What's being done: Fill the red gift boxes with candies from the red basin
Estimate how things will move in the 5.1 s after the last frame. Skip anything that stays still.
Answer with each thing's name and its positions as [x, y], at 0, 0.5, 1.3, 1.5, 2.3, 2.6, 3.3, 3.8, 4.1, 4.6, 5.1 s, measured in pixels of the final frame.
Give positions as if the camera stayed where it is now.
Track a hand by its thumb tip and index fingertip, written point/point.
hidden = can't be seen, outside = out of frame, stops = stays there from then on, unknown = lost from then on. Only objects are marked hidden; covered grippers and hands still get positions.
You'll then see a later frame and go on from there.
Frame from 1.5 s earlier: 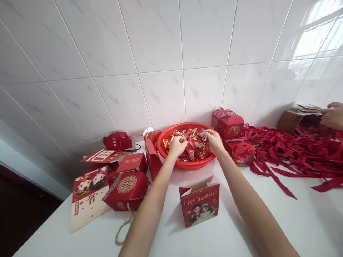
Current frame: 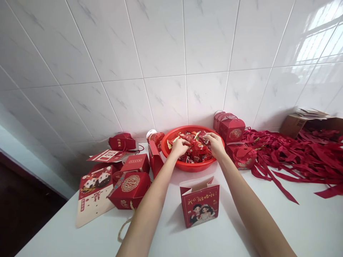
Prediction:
bunch of red wrapped candies: [205, 138] [205, 138] [202, 139] [200, 138] [202, 138] [205, 136] [206, 136] [206, 135] [205, 135] [217, 122] [213, 128]
small red wrapped candy: hidden hidden hidden hidden hidden hidden [186, 145] [186, 148] [186, 145] [204, 171] hidden
left hand: [187, 148]/[191, 146] [187, 142]/[187, 131] unknown
right hand: [203, 135]/[205, 136] [203, 136]/[206, 136] [199, 137]/[202, 137] [199, 138]/[201, 137] [201, 136]/[203, 136] [204, 134]/[207, 134] [206, 132]/[207, 134] [206, 132]/[209, 134] [206, 132]/[208, 134] [222, 119]/[224, 120] [225, 128]/[223, 126]

